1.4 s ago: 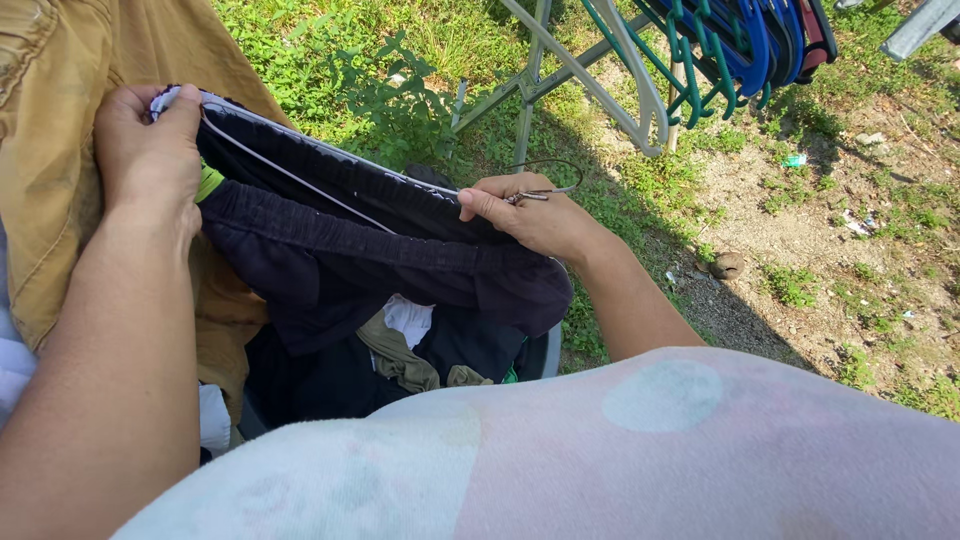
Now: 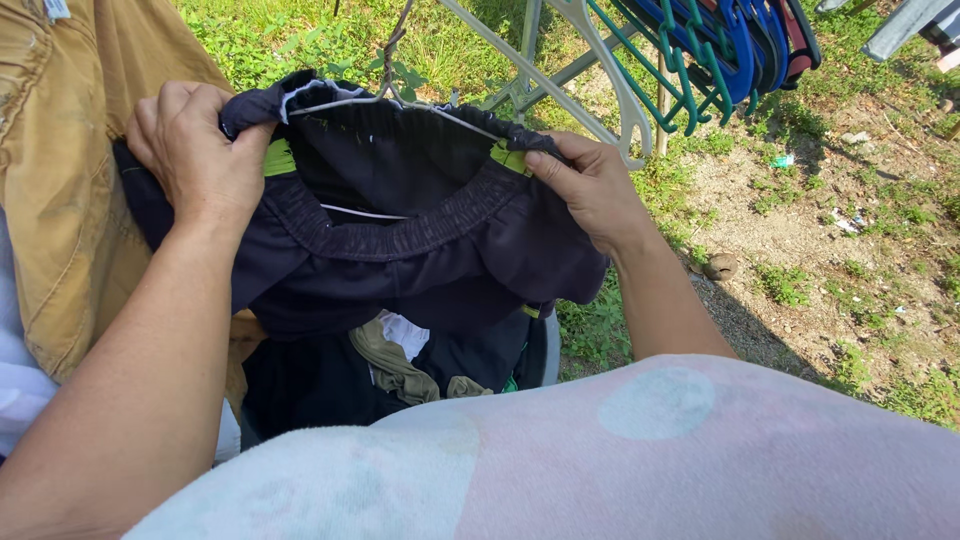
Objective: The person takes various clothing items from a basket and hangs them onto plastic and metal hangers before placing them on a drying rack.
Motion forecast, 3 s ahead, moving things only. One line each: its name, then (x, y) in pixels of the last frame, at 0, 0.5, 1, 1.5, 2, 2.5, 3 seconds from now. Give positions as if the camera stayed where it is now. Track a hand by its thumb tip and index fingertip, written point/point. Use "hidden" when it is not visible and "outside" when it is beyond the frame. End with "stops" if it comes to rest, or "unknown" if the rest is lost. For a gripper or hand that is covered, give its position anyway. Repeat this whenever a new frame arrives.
dark shorts with lime green panels: (390, 240) (387, 225) (291, 244) (241, 287) (115, 196) stops
metal wire hanger: (387, 100) (351, 31) (206, 28) hidden hidden hidden hidden
right hand: (525, 165)/(514, 151) (453, 117)/(419, 97) (279, 113)/(244, 100) (221, 270)/(223, 175) (223, 394)/(186, 332) (398, 377)/(388, 347) (367, 332)/(328, 295)

